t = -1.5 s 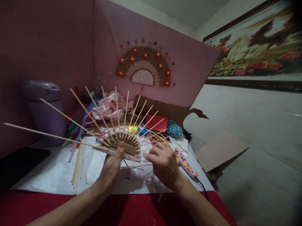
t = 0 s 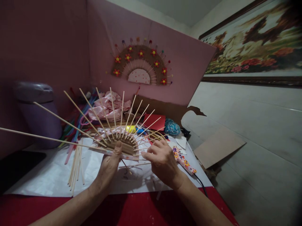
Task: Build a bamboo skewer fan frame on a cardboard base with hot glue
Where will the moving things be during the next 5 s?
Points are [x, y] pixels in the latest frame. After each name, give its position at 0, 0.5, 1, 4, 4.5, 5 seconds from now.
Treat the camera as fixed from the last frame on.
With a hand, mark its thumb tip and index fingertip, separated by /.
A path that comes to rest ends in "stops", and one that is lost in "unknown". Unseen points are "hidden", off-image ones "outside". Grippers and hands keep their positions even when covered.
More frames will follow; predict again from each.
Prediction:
bamboo skewer fan frame with cardboard base: [121, 145] [121, 145] [121, 145] hidden [133, 139] [135, 143]
left hand: [122, 143]/[128, 144] [123, 142]/[128, 151] [123, 143]/[128, 149] unknown
right hand: [148, 152]/[141, 155] [148, 152]/[142, 155] [148, 152]/[144, 156] [132, 163]/[133, 164] [144, 153]/[140, 148] [143, 152]/[141, 152]

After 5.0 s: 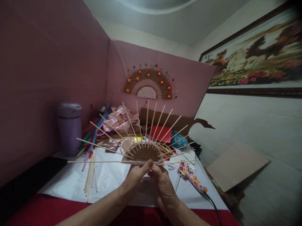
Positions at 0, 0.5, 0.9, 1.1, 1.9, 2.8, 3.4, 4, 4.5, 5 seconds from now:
bamboo skewer fan frame with cardboard base: [144, 153] [148, 151] [148, 150] [149, 151] [149, 150] [149, 150] [149, 151] [149, 152] [150, 154] [161, 144]
left hand: [151, 157]/[155, 155] [139, 149]/[144, 141] [143, 154]/[148, 151] [145, 156]/[150, 155] [145, 156]/[149, 153] unknown
right hand: [151, 163]/[149, 163] [155, 160]/[155, 158] [154, 160]/[154, 158] [154, 160]/[154, 159] [154, 160]/[153, 162] [153, 160]/[152, 161] [154, 160]/[153, 161] [153, 161]/[152, 161] [154, 160]/[152, 163] [165, 152]/[164, 156]

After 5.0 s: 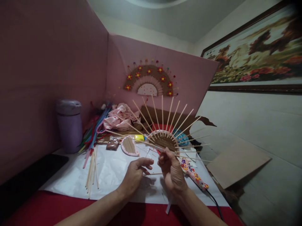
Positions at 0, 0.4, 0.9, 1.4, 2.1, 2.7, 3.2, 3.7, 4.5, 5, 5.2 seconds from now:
bamboo skewer fan frame with cardboard base: [163, 141] [162, 141] [169, 137] [180, 134] [153, 144] [141, 154] [139, 160] stops
left hand: [144, 170]/[153, 162] [145, 162]/[147, 155] [139, 154]/[140, 157] [146, 170]/[152, 162] [158, 181]/[153, 191] [157, 179]/[149, 190] [156, 175]/[153, 185] [154, 172]/[159, 155] [144, 152]/[143, 159] [143, 151]/[141, 156] [142, 150]/[140, 153]
right hand: [166, 149]/[165, 154] [167, 150]/[167, 152] [176, 144]/[177, 158] [184, 140]/[183, 149] [157, 151]/[157, 156] [146, 157]/[148, 160] [144, 163]/[144, 167] [143, 169]/[145, 174] [147, 175]/[148, 183] [149, 175]/[151, 182] [151, 173]/[151, 178]

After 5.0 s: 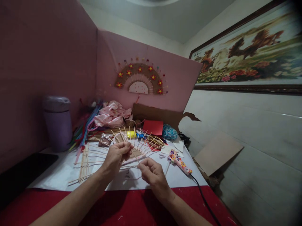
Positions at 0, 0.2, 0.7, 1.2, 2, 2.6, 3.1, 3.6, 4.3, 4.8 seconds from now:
short bamboo skewer piece: [136, 158] [135, 155] [135, 158] [137, 154] [161, 160] [159, 158] hidden hidden hidden hidden
left hand: [134, 143]/[133, 148] [133, 143]/[132, 146] [133, 142]/[131, 146] [137, 138]/[135, 144] [136, 143]/[129, 152] [140, 152]/[134, 166] [138, 151]/[137, 164] [141, 156]/[140, 164] [136, 148]/[136, 158] [129, 144]/[127, 148]
right hand: [140, 164]/[142, 170] [142, 162]/[141, 166] [139, 169]/[139, 174] [144, 163]/[144, 169] [165, 171]/[165, 177] [167, 162]/[165, 163] [178, 143]/[177, 142] [166, 140]/[167, 140] [144, 147]/[140, 149] [144, 156]/[142, 157]

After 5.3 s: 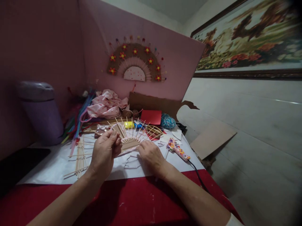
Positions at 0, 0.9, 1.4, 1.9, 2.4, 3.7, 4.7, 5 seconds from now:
single bamboo skewer: [136, 157] [151, 142] [149, 140] [144, 152] [147, 159] [159, 140] [162, 139] [159, 138]
right hand: [141, 151]/[139, 151] [148, 135]/[150, 139] [147, 138]/[150, 142] [141, 143]/[145, 147] [143, 146]/[146, 148] [157, 131]/[157, 136] [155, 135]/[156, 138] [155, 133]/[155, 137]

